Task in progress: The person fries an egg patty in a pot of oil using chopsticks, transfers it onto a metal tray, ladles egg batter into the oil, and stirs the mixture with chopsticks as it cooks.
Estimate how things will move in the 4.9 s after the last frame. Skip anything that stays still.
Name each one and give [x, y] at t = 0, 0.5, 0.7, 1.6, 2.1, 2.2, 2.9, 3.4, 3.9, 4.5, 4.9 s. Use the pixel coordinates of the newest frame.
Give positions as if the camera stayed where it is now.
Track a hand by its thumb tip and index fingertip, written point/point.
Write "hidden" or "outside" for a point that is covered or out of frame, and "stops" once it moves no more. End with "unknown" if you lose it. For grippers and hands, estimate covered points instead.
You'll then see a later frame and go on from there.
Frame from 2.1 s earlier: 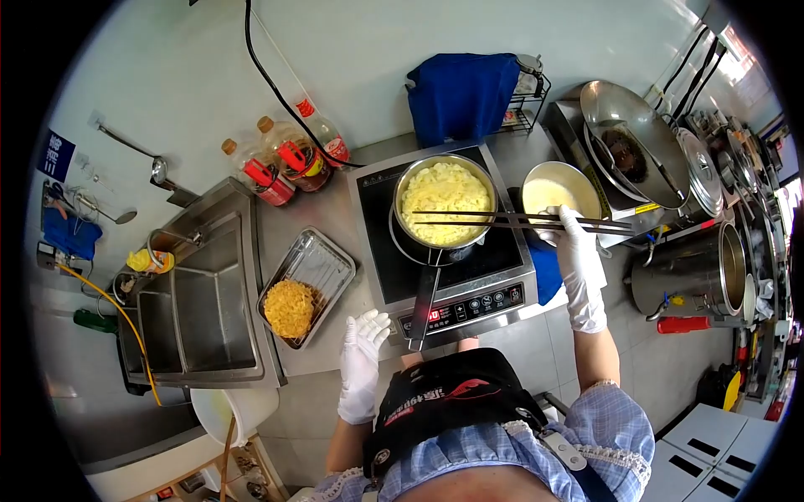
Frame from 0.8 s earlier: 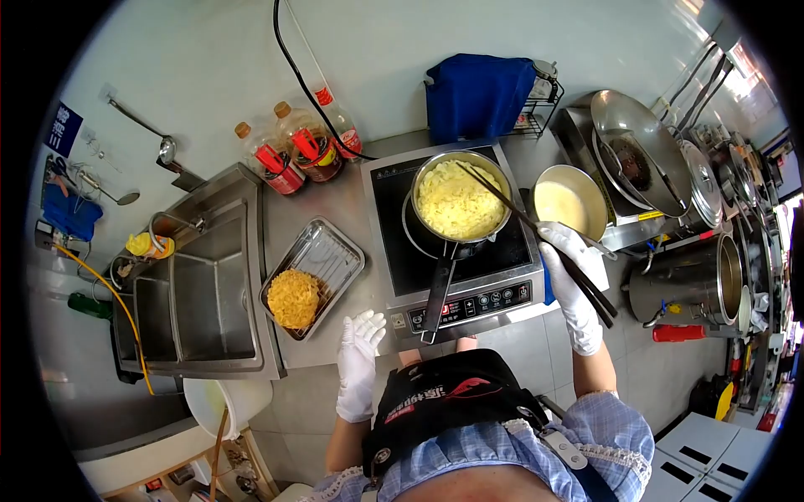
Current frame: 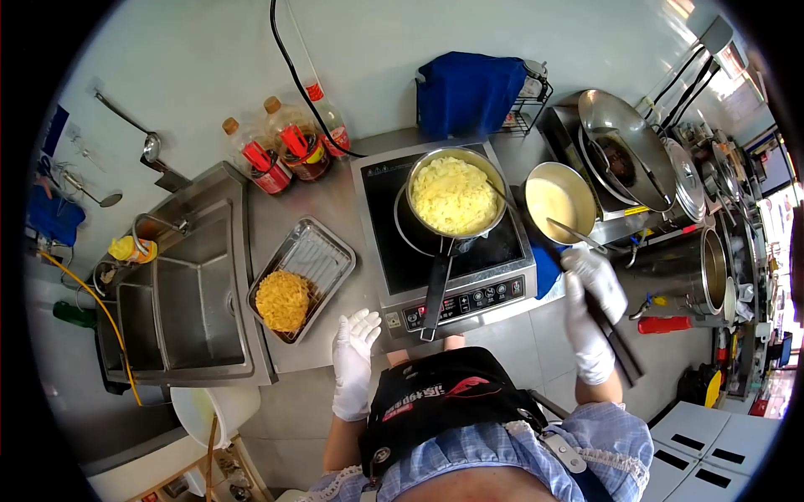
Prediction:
pair of long black chopsticks: [565, 279] [589, 132] [555, 137] [571, 174] [590, 218] [590, 220] [529, 264] [489, 262] [530, 214] [605, 192] [594, 199]
left hand: [339, 317]/[366, 312] [322, 319]/[348, 313] [321, 319]/[346, 314] [441, 299]/[444, 300] [447, 298]/[446, 302] [447, 301]/[447, 303] [445, 306]/[445, 305] [447, 302]/[447, 304] [447, 302]/[449, 302] [452, 293]/[451, 299] [412, 302]/[420, 302]
right hand: [571, 265]/[573, 257] [595, 104]/[588, 111] [562, 96]/[561, 104] [589, 163]/[582, 156] [581, 225]/[580, 209] [579, 232]/[579, 215] [519, 293]/[518, 272] [501, 291]/[488, 276] [564, 214]/[555, 207] [625, 172]/[611, 173] [595, 181]/[587, 178]

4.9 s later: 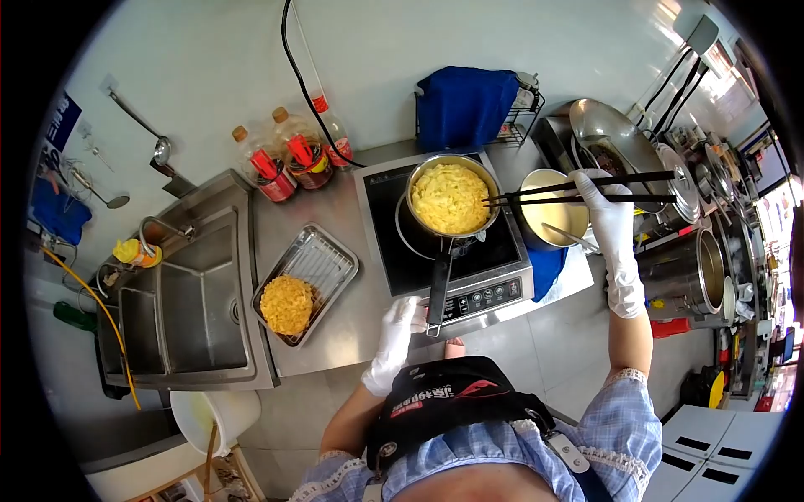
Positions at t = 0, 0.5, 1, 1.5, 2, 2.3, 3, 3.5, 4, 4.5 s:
pair of long black chopsticks: [579, 193] [583, 193] [556, 179] [560, 194] [593, 266] [587, 273] [577, 260] [549, 246] [515, 229] [514, 233]
left hand: [413, 300]/[421, 301] [369, 331]/[378, 327] [347, 357]/[358, 350] [349, 372]/[356, 364] [373, 332]/[385, 329] [378, 327]/[392, 324] [365, 333]/[376, 330] [358, 338]/[370, 334] [354, 340]/[367, 337] [352, 342]/[365, 338]
right hand: [579, 176]/[573, 174] [590, 175]/[579, 179] [596, 184]/[588, 178] [599, 202]/[594, 187] [590, 265]/[589, 254] [581, 270]/[585, 258] [570, 261]/[577, 248] [553, 252]/[557, 238] [515, 234]/[515, 222] [514, 238]/[514, 228]

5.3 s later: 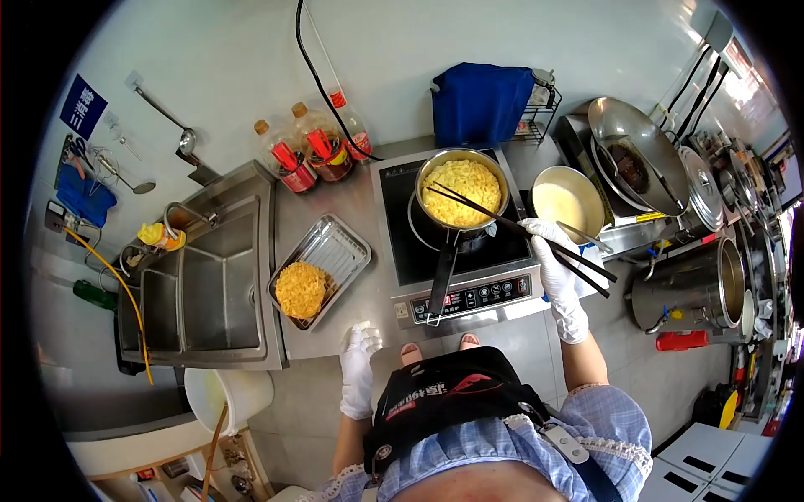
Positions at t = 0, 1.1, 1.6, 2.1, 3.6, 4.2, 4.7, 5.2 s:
pair of long black chopsticks: [520, 231] [522, 231] [529, 229] [516, 219] [518, 219] [521, 223] [510, 234] [496, 243]
left hand: [354, 326]/[368, 324] [370, 313]/[383, 312] [370, 313]/[383, 312] unknown
right hand: [533, 240]/[530, 229] [537, 241]/[533, 234] [544, 239]/[541, 231] [527, 231]/[523, 220] [521, 229]/[522, 217] [524, 234]/[524, 222] [509, 248]/[513, 235] [495, 261]/[496, 247]

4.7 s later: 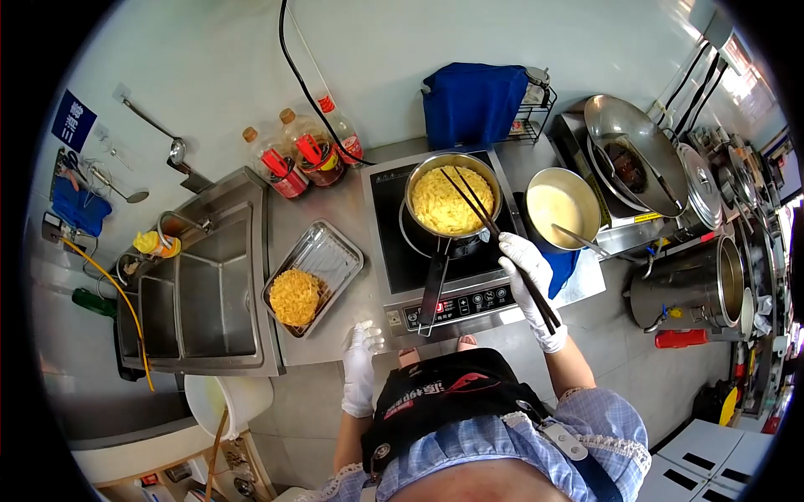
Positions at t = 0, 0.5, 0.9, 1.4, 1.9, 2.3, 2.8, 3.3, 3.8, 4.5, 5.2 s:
pair of long black chopsticks: [501, 245] [487, 253] [488, 252] [544, 218] [531, 204] [530, 198] [532, 197] [532, 197] [540, 194] [547, 193] [548, 191]
right hand: [500, 259]/[504, 245] [487, 271]/[487, 258] [487, 270]/[486, 257] [587, 217]/[578, 215] [565, 190]/[558, 190] [562, 182]/[555, 184] [562, 182]/[556, 183] [562, 180]/[555, 182] [578, 178]/[570, 180] [579, 170]/[571, 175] [577, 167]/[570, 171]

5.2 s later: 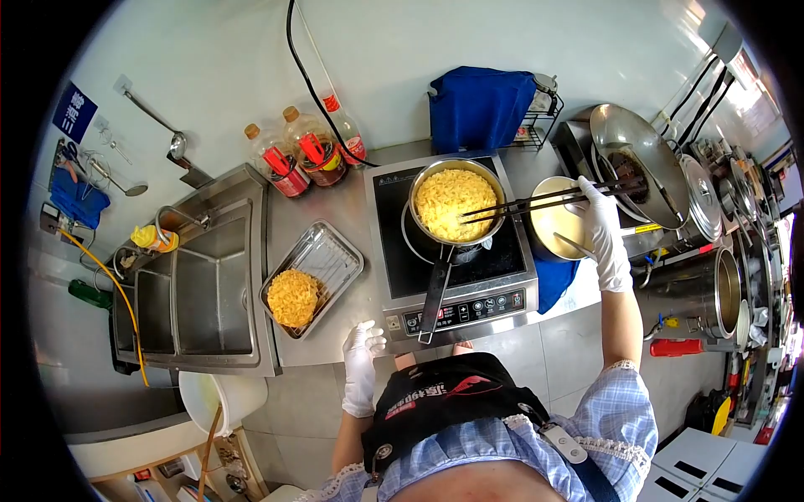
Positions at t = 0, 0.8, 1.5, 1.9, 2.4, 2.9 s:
pair of long black chopsticks: [553, 201] [554, 198] [554, 194] [555, 193] [561, 203] [588, 218]
left hand: [362, 326]/[372, 324] [362, 325]/[374, 323] [430, 293]/[431, 289] [443, 295]/[443, 302] [447, 300]/[445, 306] [449, 307]/[446, 313]
right hand: [583, 179]/[576, 182] [584, 175]/[576, 182] [583, 169]/[578, 173] [587, 168]/[582, 173] [597, 181]/[589, 186] [620, 196]/[609, 202]

